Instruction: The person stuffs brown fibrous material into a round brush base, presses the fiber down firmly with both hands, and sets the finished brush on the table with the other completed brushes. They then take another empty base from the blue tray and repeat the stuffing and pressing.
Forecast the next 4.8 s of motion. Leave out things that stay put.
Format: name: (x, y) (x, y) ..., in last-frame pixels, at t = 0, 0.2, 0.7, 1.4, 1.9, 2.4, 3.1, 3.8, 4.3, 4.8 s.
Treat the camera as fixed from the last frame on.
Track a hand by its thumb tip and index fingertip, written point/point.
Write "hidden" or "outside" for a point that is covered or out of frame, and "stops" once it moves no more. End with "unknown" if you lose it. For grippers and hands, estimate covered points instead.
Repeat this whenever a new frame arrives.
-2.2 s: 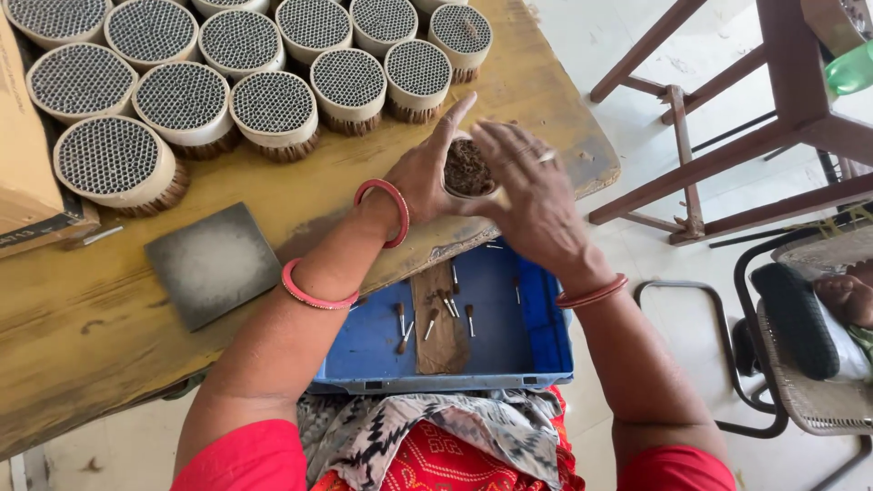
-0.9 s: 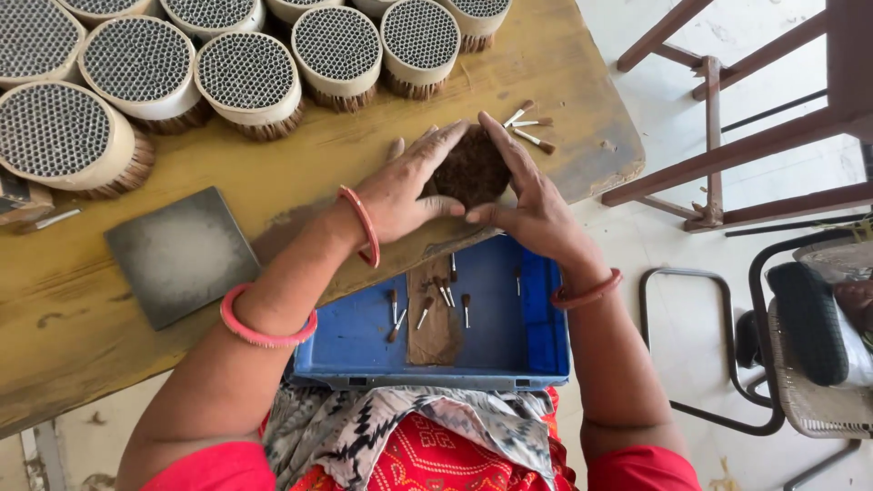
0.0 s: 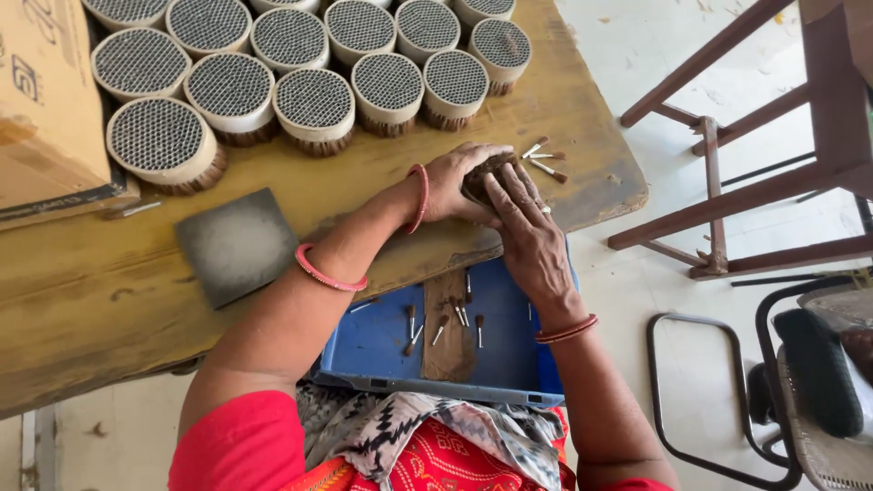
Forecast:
round cream ring packed with brown brush bristles: (490, 181) (491, 178) (488, 183) (483, 176) (481, 176) (486, 182) (477, 183) (475, 192) (468, 184) (483, 190)
left hand: (493, 227)/(508, 146) (499, 226)/(509, 144) (498, 223)/(475, 100) (499, 216)/(463, 85) (491, 217)/(474, 98) (492, 235)/(480, 97) (473, 211)/(483, 146) (453, 207)/(449, 149) (444, 224)/(463, 159) (487, 231)/(500, 152)
right hand: (495, 219)/(486, 175) (496, 215)/(488, 175) (469, 225)/(488, 142) (479, 209)/(509, 137) (448, 234)/(487, 136) (538, 190)/(555, 115) (488, 211)/(506, 130) (496, 212)/(506, 152) (473, 229)/(483, 155) (485, 228)/(481, 187)

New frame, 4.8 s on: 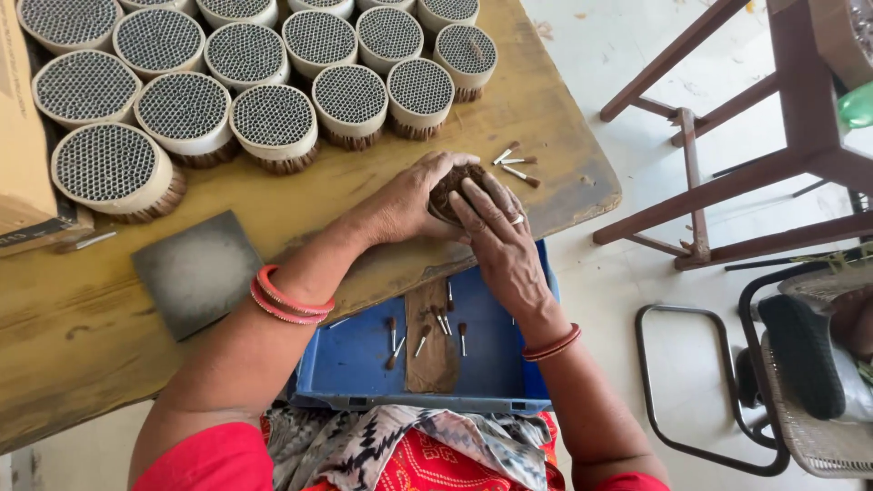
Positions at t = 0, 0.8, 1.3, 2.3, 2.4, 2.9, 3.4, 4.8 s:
round cream ring packed with brown brush bristles: (460, 195) (456, 190) (456, 170) (449, 183) (450, 181) (446, 201) (444, 177) (439, 200)
left hand: (466, 236)/(475, 155) (466, 245)/(447, 104) (470, 221)/(426, 105) (444, 225)/(434, 120) (442, 216)/(445, 141) (438, 237)/(433, 149) (424, 207)/(434, 138) (406, 215)/(432, 144)
right hand: (464, 233)/(455, 192) (484, 204)/(493, 142) (442, 222)/(465, 127) (464, 209)/(490, 122) (461, 213)/(472, 136) (449, 242)/(463, 150) (445, 215)/(450, 145) (434, 247)/(445, 163)

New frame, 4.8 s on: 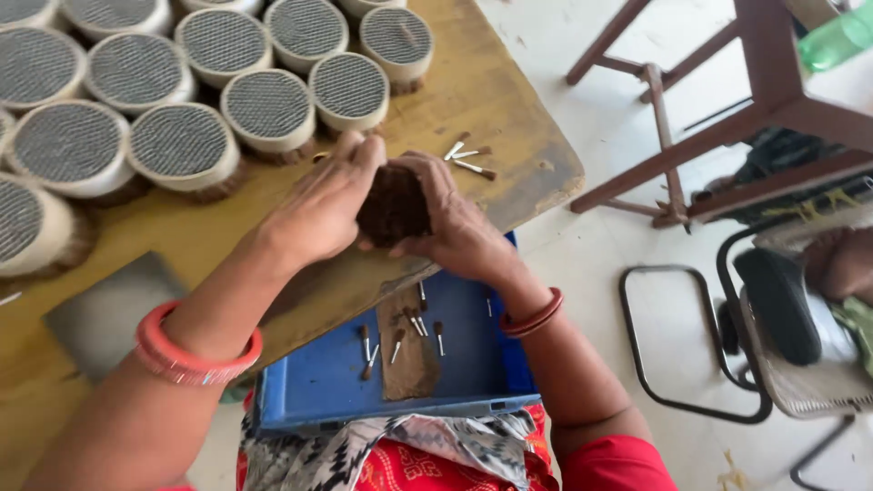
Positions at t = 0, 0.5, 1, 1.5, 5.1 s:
round cream ring packed with brown brush bristles: (394, 206) (377, 186) (381, 190) (376, 211) hidden
blue plastic tray: (398, 337) (398, 337) (398, 337) (398, 337) (456, 312)
left hand: (362, 224)/(379, 144) (373, 231)/(364, 144) (361, 224)/(353, 125) (378, 257)/(358, 169) unknown
right hand: (395, 259)/(393, 166) (378, 232)/(372, 147) (385, 241)/(377, 152) (379, 262)/(381, 164) (463, 259)/(500, 209)

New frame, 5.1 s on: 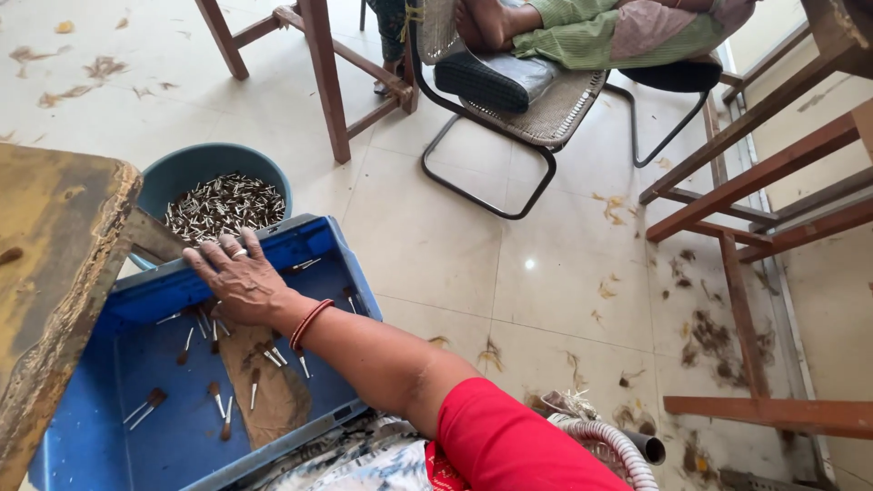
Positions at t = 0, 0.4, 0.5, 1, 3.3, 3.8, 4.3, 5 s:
blue plastic tray: (205, 371) (213, 381) (207, 392) (204, 386) (218, 376) (270, 341) (275, 329) (260, 341)
right hand: (214, 311)/(187, 247) (216, 311)/(182, 253) (217, 314)/(185, 254) (223, 301)/(194, 251) (209, 293)/(170, 262) (234, 306)/(187, 254) (237, 294)/(184, 244) (234, 287)/(189, 237)

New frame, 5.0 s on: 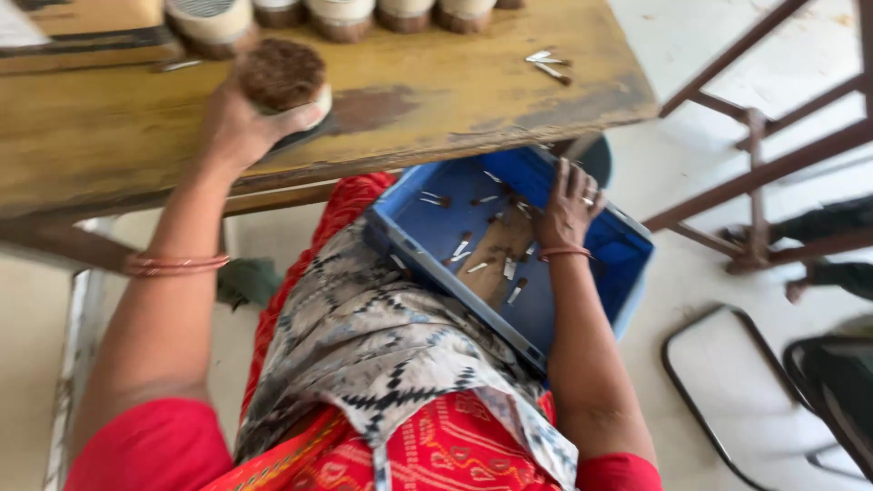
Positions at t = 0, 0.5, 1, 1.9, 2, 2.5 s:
round cream ring packed with brown brush bristles: (285, 82) (285, 100) (285, 117) (272, 104) (273, 105) (263, 89)
blue plastic tray: (507, 252) (471, 237) (492, 246) (514, 265) (515, 261) (515, 256)
right hand: (532, 209)/(566, 159) (535, 197)/(548, 156) (548, 205)/(561, 161) stops

